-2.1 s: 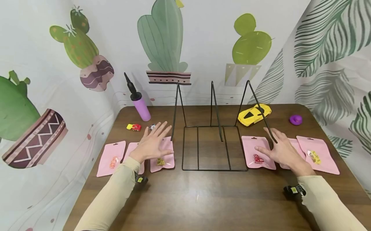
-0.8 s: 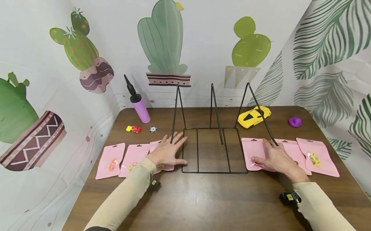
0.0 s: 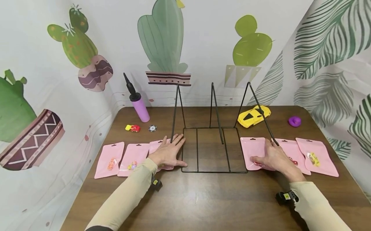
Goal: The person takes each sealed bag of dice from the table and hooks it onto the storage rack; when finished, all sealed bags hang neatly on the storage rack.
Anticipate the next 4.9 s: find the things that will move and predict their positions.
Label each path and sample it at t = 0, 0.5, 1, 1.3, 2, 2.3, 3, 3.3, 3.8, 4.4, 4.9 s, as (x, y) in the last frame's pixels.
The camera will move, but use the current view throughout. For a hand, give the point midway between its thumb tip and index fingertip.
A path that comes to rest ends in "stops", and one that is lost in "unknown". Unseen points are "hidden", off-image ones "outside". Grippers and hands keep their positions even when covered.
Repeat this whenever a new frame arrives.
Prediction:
pink sealed bag of red dice: (255, 152) (255, 151) (256, 151) (258, 149) (261, 148) (262, 150) (269, 158) (272, 163) (279, 169) (282, 164) (276, 157)
right hand: (260, 149) (261, 147) (262, 145) (264, 144) (268, 142) (270, 144) (280, 156) (284, 161) (289, 167) (292, 164) (288, 156)

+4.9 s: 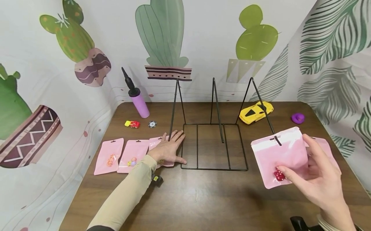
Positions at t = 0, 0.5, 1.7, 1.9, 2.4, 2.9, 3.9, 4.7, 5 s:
pink sealed bag of red dice: (281, 157) (273, 146) (250, 101) stops
right hand: (293, 157) (283, 143) (258, 95) (259, 95) (261, 104) (273, 122) (287, 139) (290, 144) (288, 146)

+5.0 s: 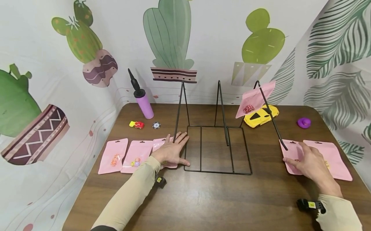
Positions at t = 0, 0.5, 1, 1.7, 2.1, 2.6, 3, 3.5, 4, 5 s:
pink sealed bag of red dice: (294, 156) (293, 156) (293, 155) (296, 156) (293, 155) (289, 153) (288, 152) hidden hidden (308, 183)
right hand: (294, 151) (292, 153) (299, 153) (302, 154) (302, 151) (298, 147) (295, 148) (293, 153) (293, 160) (311, 174)

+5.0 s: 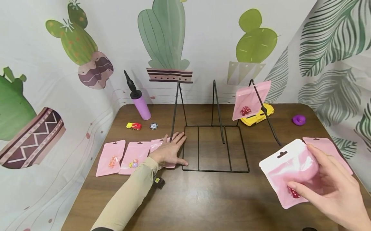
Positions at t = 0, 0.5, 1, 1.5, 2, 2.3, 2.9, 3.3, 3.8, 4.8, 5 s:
pink sealed bag of red dice: (290, 172) (292, 165) (288, 161) (288, 159) (287, 162) (288, 161) (285, 163) (281, 158) (257, 114) (253, 106) (252, 106)
right hand: (304, 169) (302, 163) (299, 158) (299, 156) (298, 158) (299, 157) (297, 158) (292, 151) (265, 109) (265, 107) (268, 112)

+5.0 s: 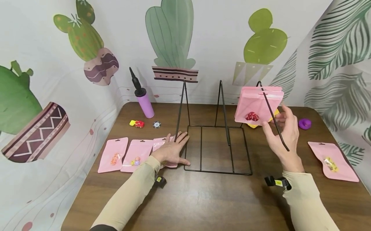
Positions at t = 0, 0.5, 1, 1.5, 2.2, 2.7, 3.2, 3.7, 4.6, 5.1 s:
pink sealed bag of yellow dice: (333, 161) (333, 161) (333, 161) (333, 161) (328, 157) (328, 159) (330, 160) (328, 159) (315, 154) (302, 162)
right hand: (274, 114) (296, 128) (308, 137) (326, 142) (334, 153) (334, 156) (340, 158) (339, 156) (322, 151) (308, 160)

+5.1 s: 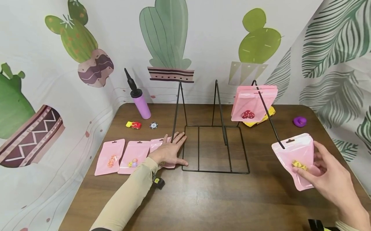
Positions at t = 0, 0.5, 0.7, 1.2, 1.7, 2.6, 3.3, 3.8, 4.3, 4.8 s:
pink sealed bag of yellow dice: (296, 160) (276, 167) (271, 171) (256, 173) (244, 166) (232, 153) (231, 152) (228, 150) (217, 106) (214, 98)
right hand: (303, 157) (285, 166) (281, 169) (266, 172) (255, 164) (246, 152) (242, 152) (238, 148) (223, 104) (220, 95)

